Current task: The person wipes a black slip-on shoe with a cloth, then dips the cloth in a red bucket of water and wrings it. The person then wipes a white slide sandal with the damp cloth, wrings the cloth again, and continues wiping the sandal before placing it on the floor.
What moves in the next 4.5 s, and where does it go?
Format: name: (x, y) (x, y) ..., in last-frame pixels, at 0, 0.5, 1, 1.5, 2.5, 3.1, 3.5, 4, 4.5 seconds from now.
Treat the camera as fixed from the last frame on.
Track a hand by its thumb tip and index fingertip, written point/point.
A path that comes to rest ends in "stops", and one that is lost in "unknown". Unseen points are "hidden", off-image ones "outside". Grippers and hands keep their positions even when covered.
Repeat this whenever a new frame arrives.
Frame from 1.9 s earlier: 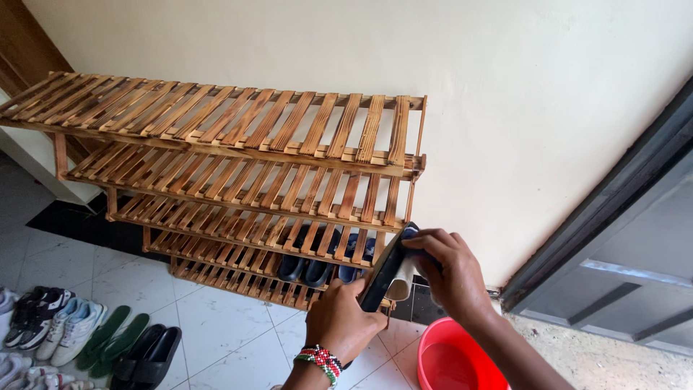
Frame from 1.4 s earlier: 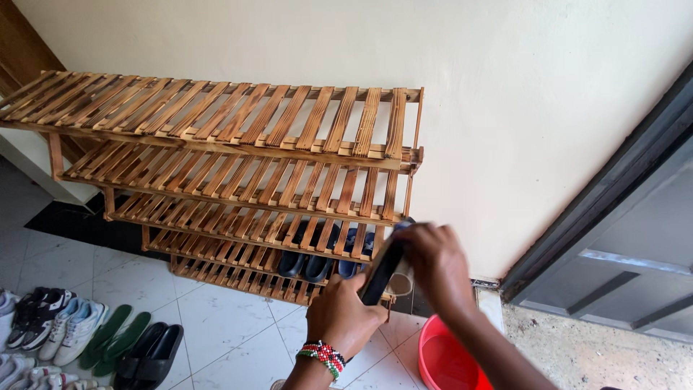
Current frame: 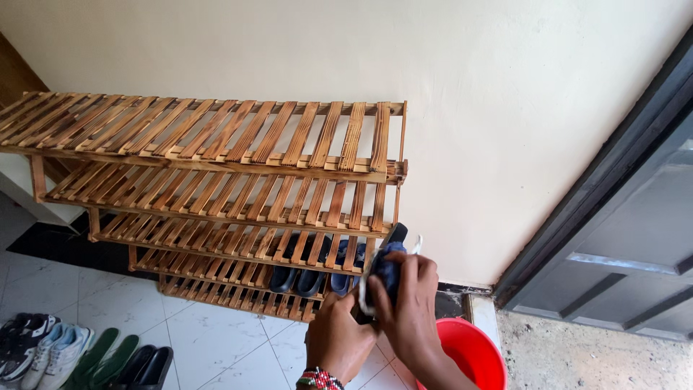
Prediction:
white slide sandal with black sole: (375, 282) (382, 282) (376, 301) (359, 299) (356, 268) (344, 249) (318, 234) (316, 248) (338, 257)
dark blue cloth with white trim: (387, 273) (409, 244) (455, 253) (492, 234) (393, 245) (385, 269) (379, 297) (401, 277) (399, 268)
left hand: (385, 323)/(367, 300) (382, 329)/(367, 298) (357, 331)/(367, 324) (324, 324)/(357, 313) (345, 275)/(357, 280) (343, 258)/(348, 261) (329, 253)/(321, 247) (317, 253)/(317, 252) (332, 264)/(342, 264)
right hand: (374, 276)/(394, 253) (405, 246)/(413, 228) (463, 232)/(463, 229) (488, 202)/(477, 210) (385, 242)/(390, 238) (373, 259)/(373, 257) (377, 275)/(382, 277) (405, 252)/(396, 263) (396, 246)/(403, 242)

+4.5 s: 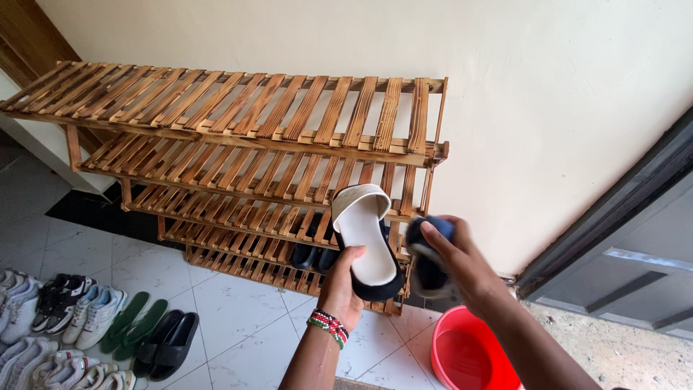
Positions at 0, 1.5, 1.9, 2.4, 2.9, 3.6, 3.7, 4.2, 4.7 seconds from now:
white slide sandal with black sole: (366, 241) (356, 238) (355, 245) (367, 246) (365, 249) (378, 265) (385, 266) (385, 262) (404, 266)
dark blue cloth with white trim: (430, 255) (391, 281) (406, 275) (381, 285) (450, 271) (394, 274) (401, 274) (457, 244) (424, 221)
left hand: (360, 247)/(369, 248) (348, 236)/(337, 230) (340, 233)/(339, 227) (337, 234)/(365, 240) (331, 236)/(372, 250) (355, 255)/(379, 276) (362, 259)/(379, 270) (405, 287)/(385, 253) (403, 305)/(392, 254)
right hand: (429, 232)/(435, 227) (381, 287)/(374, 270) (401, 262)/(395, 249) (385, 323)/(372, 295) (438, 275)/(449, 250) (388, 273)/(400, 254) (391, 274)/(405, 259) (453, 242)/(447, 218) (419, 236)/(414, 221)

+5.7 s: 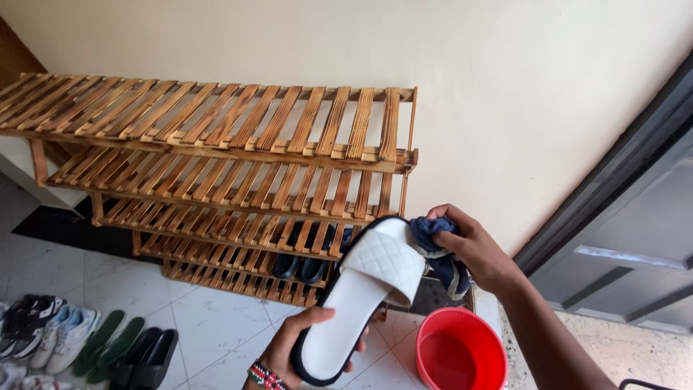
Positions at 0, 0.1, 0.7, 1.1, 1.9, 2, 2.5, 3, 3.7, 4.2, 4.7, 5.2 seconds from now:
white slide sandal with black sole: (360, 298) (355, 285) (332, 312) outside (309, 378) (307, 381) (301, 370) stops
dark blue cloth with white trim: (440, 249) (425, 255) (398, 309) (383, 363) (353, 368) (357, 367) (429, 365) (475, 361) (468, 345) (446, 358) (454, 345) (450, 361)
left hand: (328, 306)/(360, 313) (322, 287)/(358, 295) (306, 304)/(336, 311) (292, 387)/outside (301, 385)/outside outside (336, 369)/(328, 367) (421, 313)/(449, 320) (456, 355)/(447, 335) (447, 346)/(451, 357) (441, 326)/(438, 336) (451, 353)/(455, 368)
right hand: (433, 234)/(427, 220) (422, 242)/(418, 228) (408, 279)/(386, 295) (385, 345)/(381, 355) (354, 354)/(353, 359) (359, 353)/(358, 358) (424, 346)/(420, 352) (481, 357)/(478, 360) (463, 372)/(463, 346) (437, 350)/(435, 354) (471, 356)/(471, 345) (446, 349)/(447, 358)

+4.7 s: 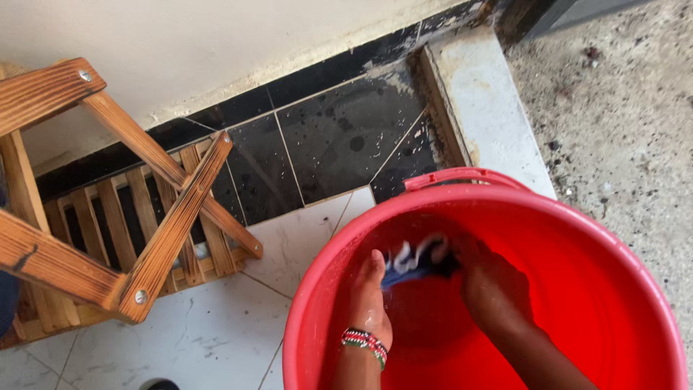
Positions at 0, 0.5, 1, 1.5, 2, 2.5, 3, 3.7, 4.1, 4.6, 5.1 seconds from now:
dark blue cloth with white trim: (417, 262) (411, 308) (420, 297) (406, 280) (388, 283) (409, 295) (405, 254) (434, 355) (431, 363) (405, 358) outside
left hand: (375, 249)/(381, 248) (416, 268)/(429, 287) (390, 269)/(407, 271) (410, 294)/(401, 297) (423, 328)/(414, 307) (405, 270)/(416, 283) (392, 260)/(379, 243) (411, 299)/(448, 330) (427, 355)/(453, 366) (414, 332)/(433, 340) outside
right hand: (459, 269)/(457, 237) (388, 326)/(400, 322) (448, 267)/(445, 274) (409, 323)/(405, 323) (413, 305)/(418, 301) (380, 345)/(395, 370) (445, 259)/(459, 254) (456, 307)/(457, 289) (443, 286)/(419, 291) outside/(444, 385) (423, 353)/(425, 329)

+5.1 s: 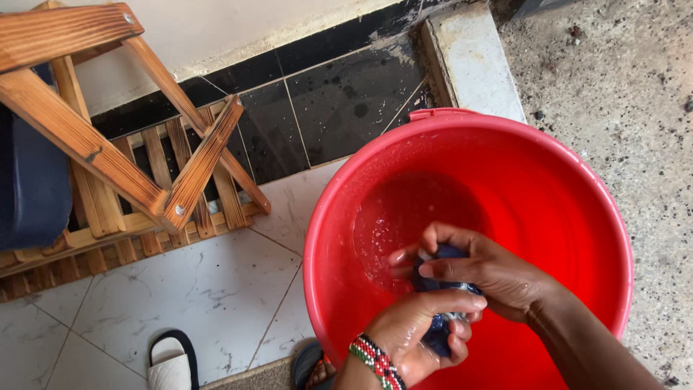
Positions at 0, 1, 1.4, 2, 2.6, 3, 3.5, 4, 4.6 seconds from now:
dark blue cloth with white trim: (444, 298) (446, 270) outside hidden hidden hidden outside outside outside
left hand: (477, 301)/(468, 302) (472, 297)/(459, 305) outside outside outside outside unknown
right hand: (424, 268)/(426, 254) (437, 220)/(434, 241) (601, 331)/(459, 342) outside (505, 357)/(485, 336) (576, 378)/(558, 331) outside/(664, 356) outside outside

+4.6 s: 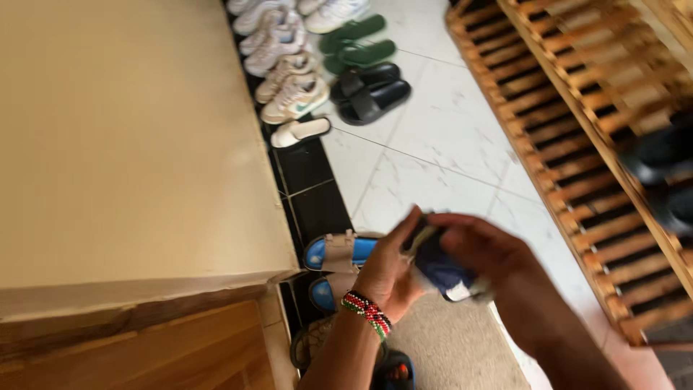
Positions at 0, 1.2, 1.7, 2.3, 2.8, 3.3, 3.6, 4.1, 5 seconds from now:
dark blue cloth with white trim: (444, 260) (351, 129) (359, 140) (359, 138) (357, 127) (409, 70) (469, 46) outside outside
white slide sandal with black sole: (300, 132) (300, 132) (300, 132) (300, 132) (312, 166) (286, 36) outside outside outside
left hand: (412, 206)/(446, 221) (312, 121)/(316, 135) (305, 183)/(291, 175) (296, 187)/(292, 183) (319, 200)/(319, 196) (302, 62)/(312, 70) outside outside/(600, 132) outside
right hand: (455, 239)/(436, 227) (360, 111)/(362, 120) (359, 124)/(352, 133) (361, 127)/(358, 138) (374, 109)/(366, 115) (391, 30)/(386, 37) outside unknown

